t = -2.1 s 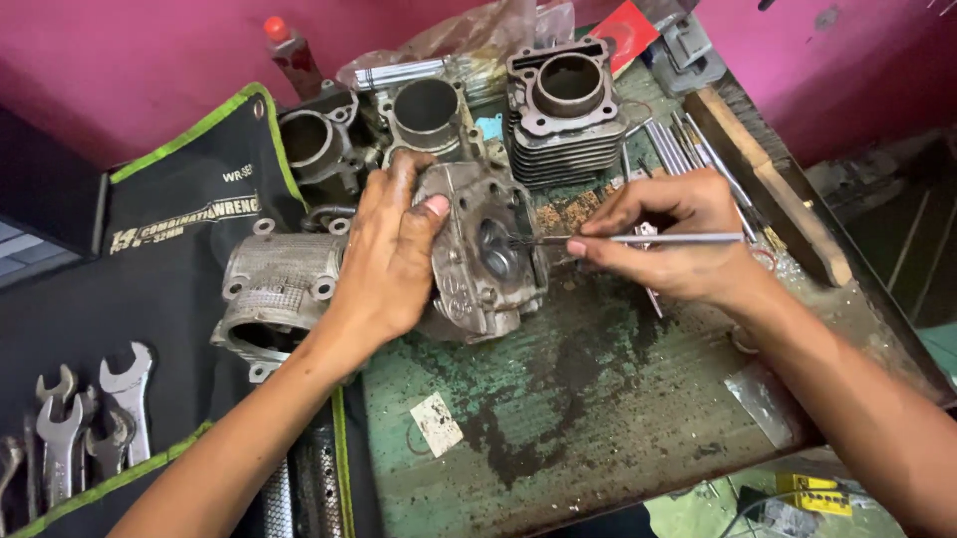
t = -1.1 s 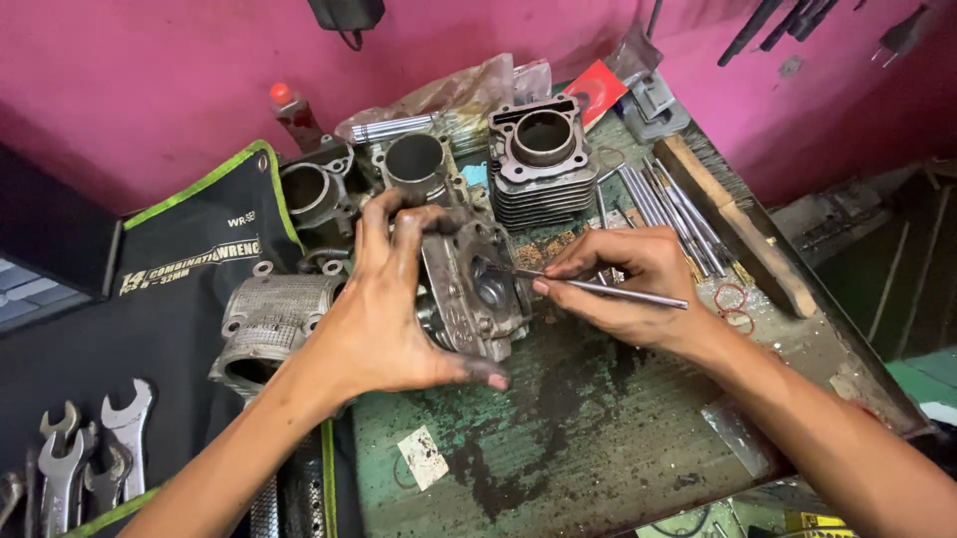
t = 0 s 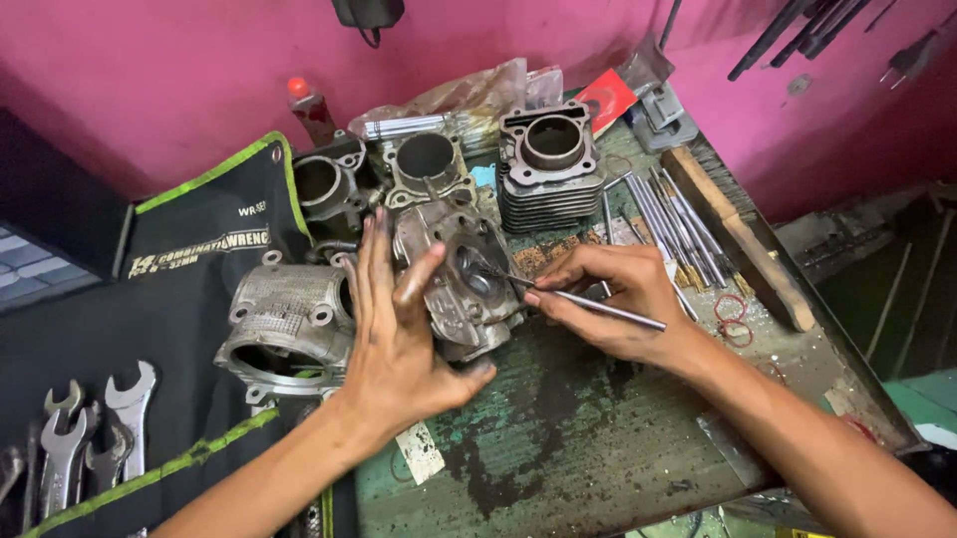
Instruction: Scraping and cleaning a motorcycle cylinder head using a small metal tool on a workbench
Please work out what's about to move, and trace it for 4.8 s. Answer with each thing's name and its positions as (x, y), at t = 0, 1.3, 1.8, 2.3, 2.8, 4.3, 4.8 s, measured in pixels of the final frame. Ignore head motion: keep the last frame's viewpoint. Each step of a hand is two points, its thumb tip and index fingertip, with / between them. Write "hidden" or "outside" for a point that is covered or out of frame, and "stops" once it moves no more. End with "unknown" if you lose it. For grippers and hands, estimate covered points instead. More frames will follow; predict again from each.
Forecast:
grimy aluminium cylinder head: (456, 281) (468, 322) (467, 308) (463, 297) (464, 289) stops
thin metal scraping tool: (576, 299) (624, 268) (599, 283) (569, 251) (560, 233) (560, 239) (564, 240)
left hand: (495, 364)/(436, 246) (458, 380)/(445, 284) (411, 349)/(436, 262) (418, 328)/(431, 247) (429, 315)/(444, 235) (403, 297)/(437, 225) (410, 297)/(436, 225)
right hand: (529, 302)/(548, 292) (565, 266)/(582, 260) (546, 290)/(557, 270) (525, 259)/(538, 246) (516, 245)/(531, 233) (511, 249)/(528, 244) (510, 248)/(527, 245)

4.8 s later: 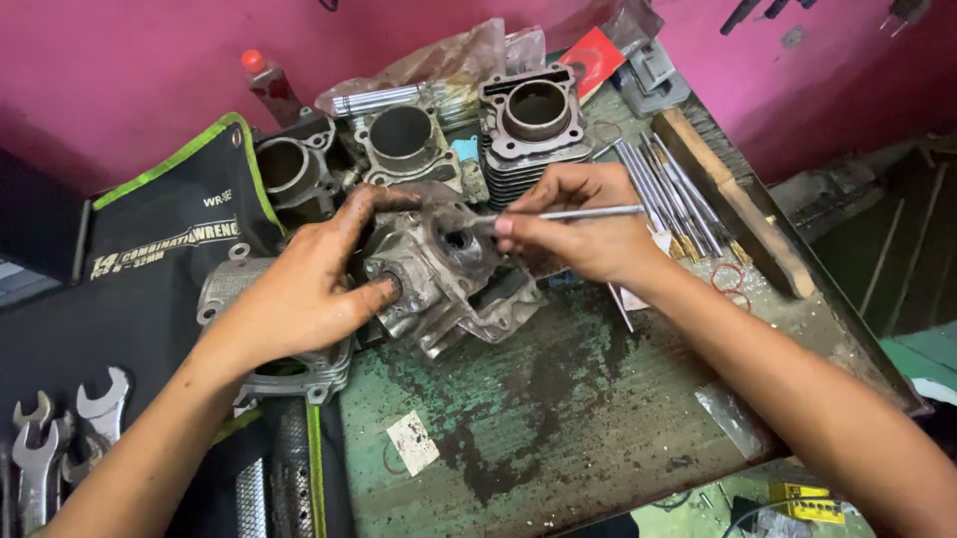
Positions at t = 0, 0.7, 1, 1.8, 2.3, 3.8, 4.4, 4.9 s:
thin metal scraping tool: (553, 215) (574, 197) (556, 226) (561, 227) (566, 226) (554, 217) (551, 232) (561, 227)
left hand: (389, 286)/(413, 205) (387, 288)/(418, 204) (383, 290)/(418, 203) (404, 287)/(416, 205) (400, 289)/(407, 202) (394, 296)/(395, 214) (384, 283)/(383, 202) (403, 275)/(404, 191)
right hand: (495, 227)/(514, 222) (518, 211)/(546, 210) (500, 236)/(518, 230) (509, 233)/(526, 227) (513, 230)/(531, 223) (504, 232)/(525, 215) (496, 241)/(521, 232) (497, 235)/(522, 224)

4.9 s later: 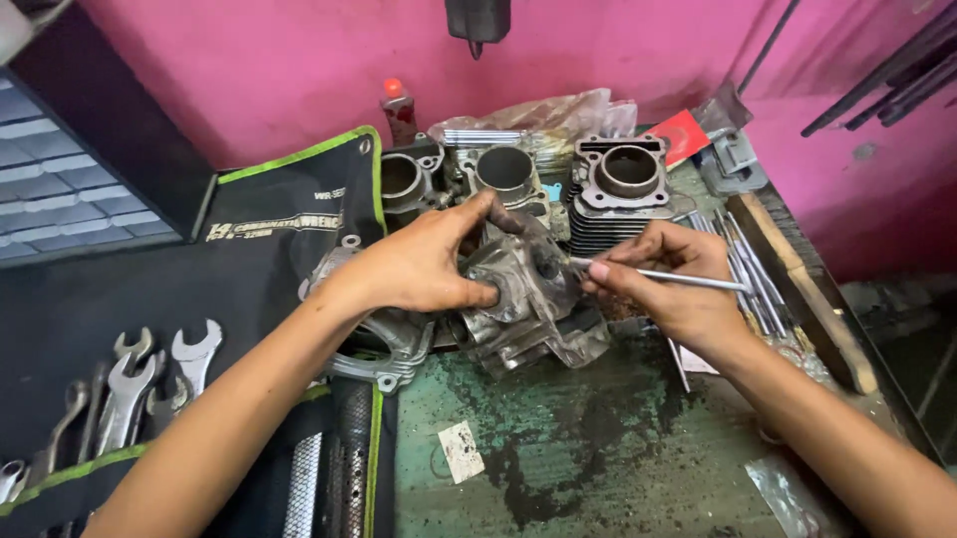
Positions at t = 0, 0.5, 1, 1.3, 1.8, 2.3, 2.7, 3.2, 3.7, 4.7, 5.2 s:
left hand: (502, 288)/(513, 217) (484, 308)/(501, 238) (493, 304)/(499, 231) (498, 300)/(513, 226) (502, 301)/(520, 228) (499, 301)/(514, 231) (498, 301)/(513, 231) (504, 296)/(521, 225) (500, 302)/(515, 232) stops
right hand: (589, 272)/(613, 266) (587, 273)/(611, 271) (594, 270)/(613, 263) (592, 271)/(610, 263) (591, 268)/(611, 262) (594, 271)/(611, 264) (590, 277)/(607, 268) (600, 268)/(615, 260) (587, 281)/(604, 269) (609, 266)/(615, 244) (616, 265)/(621, 254)

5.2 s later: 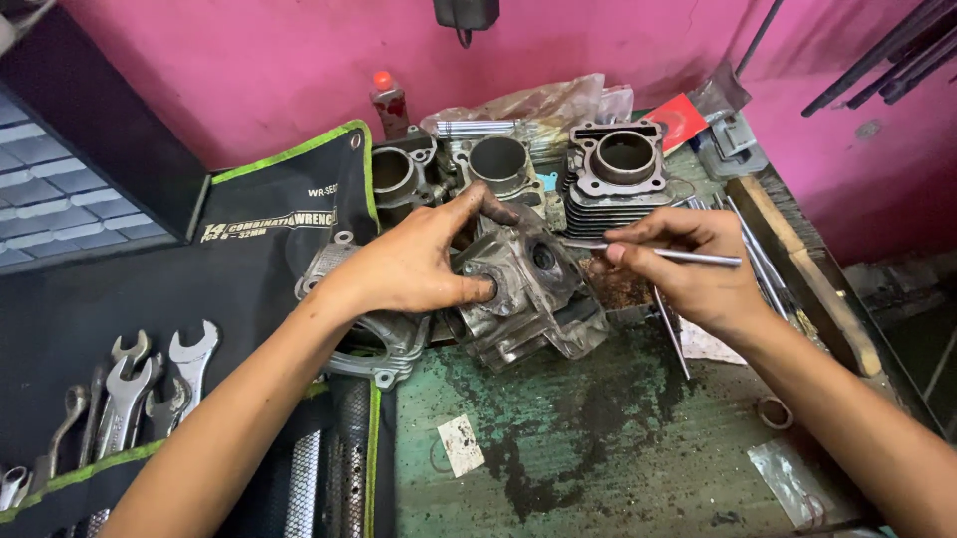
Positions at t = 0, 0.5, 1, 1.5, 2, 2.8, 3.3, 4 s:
thin metal scraping tool: (648, 251) (639, 257) (642, 261) (643, 264) (651, 246) (643, 250) (668, 256) (681, 253)
right hand: (611, 253)/(615, 242) (605, 256)/(609, 245) (598, 267)/(602, 255) (594, 278)/(604, 249) (598, 244)/(610, 242) (595, 251)/(606, 242) (611, 265)/(625, 254) (634, 276)/(655, 264)

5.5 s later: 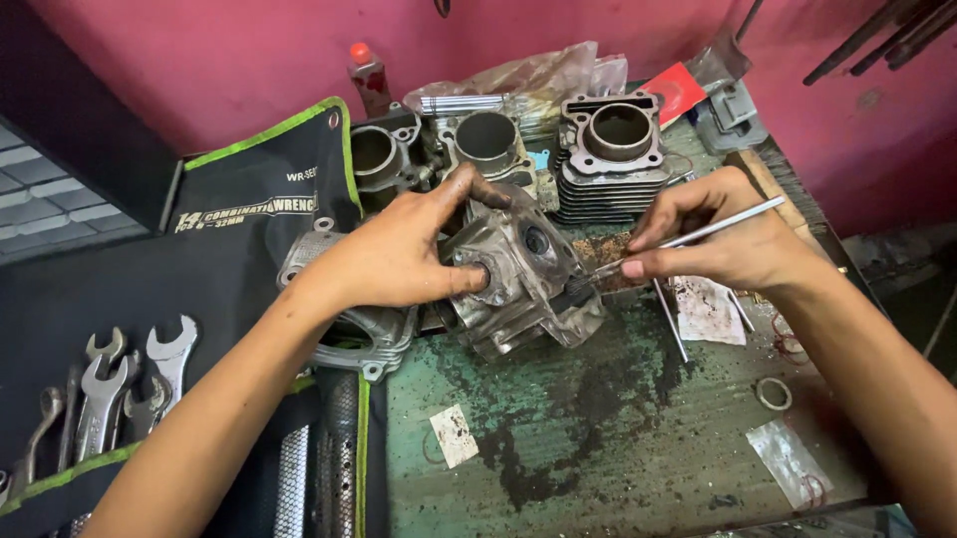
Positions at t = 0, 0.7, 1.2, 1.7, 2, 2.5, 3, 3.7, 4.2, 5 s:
grimy aluminium cylinder head: (519, 273) (521, 275) (520, 274) (521, 275) (519, 275) (518, 277) (516, 277) (521, 287) (541, 302) (549, 311)
thin metal scraping tool: (680, 239) (688, 235) (667, 250) (679, 242) (681, 256) (689, 247) (696, 251) (722, 329) (731, 411) (762, 388)
left hand: (482, 281)/(476, 163) (483, 280)/(501, 193) (482, 279)/(500, 195) (481, 281)/(496, 191) (479, 279)/(486, 174) (473, 367)/(504, 153) (473, 366)/(505, 152) (492, 371)/(533, 169) (500, 390)/(534, 185) (487, 314)/(579, 241)
right hand: (629, 275)/(640, 256) (619, 262)/(639, 251) (606, 276)/(621, 263) (619, 268)/(639, 251) (613, 285)/(634, 266) (620, 271)/(637, 255) (617, 273)/(634, 254) (634, 355)/(641, 333) (629, 398)/(645, 390) (673, 375)/(689, 363)

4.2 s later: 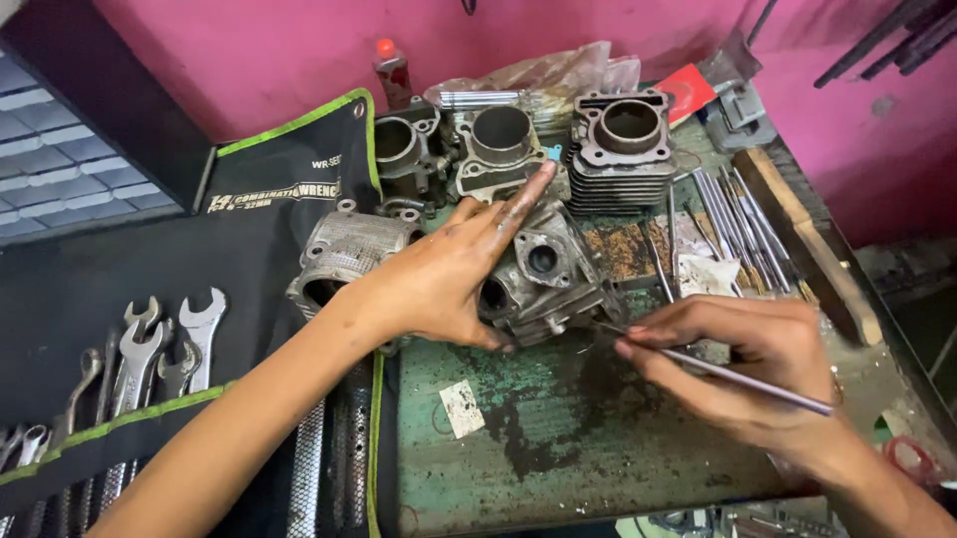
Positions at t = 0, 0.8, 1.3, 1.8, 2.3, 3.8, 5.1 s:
grimy aluminium cylinder head: (544, 276) (551, 284) (595, 277) (543, 274) (560, 255) (543, 246) (536, 262)
thin metal scraping tool: (715, 369) (747, 356) (790, 296) (756, 233) (732, 187) (726, 214) (707, 234)
left hand: (504, 361)/(540, 166) (494, 286)/(581, 218) (562, 266)/(617, 188) (520, 287)/(501, 178) (564, 259)/(545, 140) (583, 365)/(514, 237) (519, 352)/(519, 220)
right hand: (622, 359)/(637, 352) (665, 344)/(681, 333) (726, 270)/(747, 265) (677, 244)/(690, 220) (653, 212)/(673, 205) (652, 229)/(656, 211) (657, 252)/(657, 237)

